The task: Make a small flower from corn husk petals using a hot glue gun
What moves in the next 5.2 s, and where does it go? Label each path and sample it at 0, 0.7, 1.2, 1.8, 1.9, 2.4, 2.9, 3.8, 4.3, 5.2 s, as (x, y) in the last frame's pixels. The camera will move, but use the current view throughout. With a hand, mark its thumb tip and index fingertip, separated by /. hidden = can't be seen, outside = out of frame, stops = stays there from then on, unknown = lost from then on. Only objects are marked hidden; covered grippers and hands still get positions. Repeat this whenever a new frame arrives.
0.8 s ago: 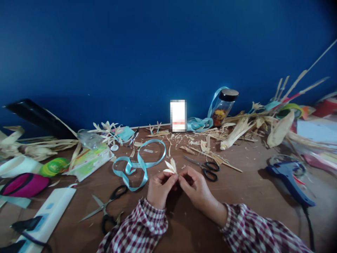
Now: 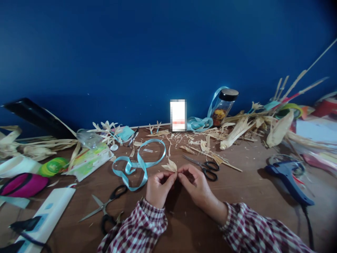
small corn husk flower: (171, 167) (178, 167) (178, 167) (178, 168) (178, 168) (177, 168) (177, 167) (176, 167) (176, 168) (175, 163)
right hand: (179, 174)/(178, 174) (180, 173)/(180, 177) (180, 174)/(180, 178) (180, 175)/(181, 179) (180, 175)/(181, 180) (180, 175)/(180, 178) (179, 174)/(178, 177) (184, 171)/(183, 168) (181, 172)/(181, 173) (181, 166)/(180, 169)

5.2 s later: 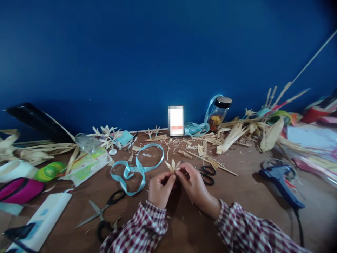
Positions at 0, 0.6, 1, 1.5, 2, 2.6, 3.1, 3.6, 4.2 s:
small corn husk flower: (173, 167) (175, 160) (174, 161) (174, 162) (174, 162) (174, 163) (175, 165) (176, 166) (176, 170)
left hand: (176, 175)/(176, 176) (178, 167)/(179, 168) (174, 169)/(175, 171) (175, 169)/(176, 171) (174, 170)/(176, 170) (175, 171)/(177, 172) (171, 169)/(174, 170) stops
right hand: (179, 171)/(177, 173) (181, 163)/(179, 164) (178, 165)/(177, 166) (180, 166)/(177, 168) (178, 167)/(176, 164) (180, 168)/(177, 169) (183, 165)/(183, 164) (182, 165)/(178, 165) (179, 167)/(178, 168)

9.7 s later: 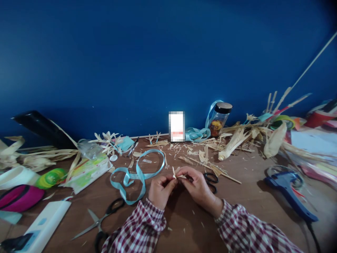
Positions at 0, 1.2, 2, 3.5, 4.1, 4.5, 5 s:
small black-handled scissors: (208, 179) (208, 179) (208, 179) (208, 179) (197, 174) (198, 172) (188, 181)
left hand: (177, 180)/(178, 183) (175, 180)/(177, 181) (174, 178)/(177, 181) (176, 180)/(178, 180) (176, 177)/(176, 178) (174, 176)/(175, 177) (173, 177)/(175, 175)
right hand: (180, 178)/(177, 177) (181, 175)/(181, 176) (179, 177)/(177, 170) (179, 173)/(177, 176) (201, 175)/(199, 175) (199, 177)/(193, 169) (189, 188)/(183, 187)

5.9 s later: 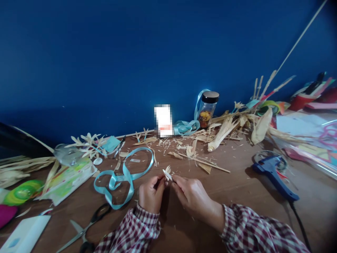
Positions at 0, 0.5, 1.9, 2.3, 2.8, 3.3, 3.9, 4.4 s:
small corn husk flower: (167, 174) (166, 173) (165, 177) (165, 177) (165, 176) (165, 177) (157, 176) (158, 174)
small black-handled scissors: (173, 180) (172, 181) (171, 183) (171, 183) (172, 182) (172, 182) (184, 166) (186, 176)
right hand: (175, 184)/(169, 183) (174, 184)/(169, 181) (173, 188)/(169, 179) (173, 187)/(169, 178) (175, 185)/(170, 178) (174, 186)/(170, 178) (185, 169)/(182, 162) (173, 181)/(170, 186)

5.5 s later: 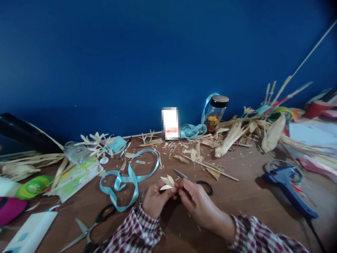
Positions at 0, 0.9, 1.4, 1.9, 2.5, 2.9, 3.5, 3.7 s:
small corn husk flower: (168, 183) (168, 183) (167, 180) (168, 182) (171, 183) (177, 186) stops
right hand: (180, 191)/(178, 197) (180, 191)/(180, 198) (179, 189)/(178, 195) (181, 189)/(179, 190) (184, 189)/(181, 180) (183, 189)/(180, 181) (185, 189)/(180, 183) (186, 190)/(179, 187)

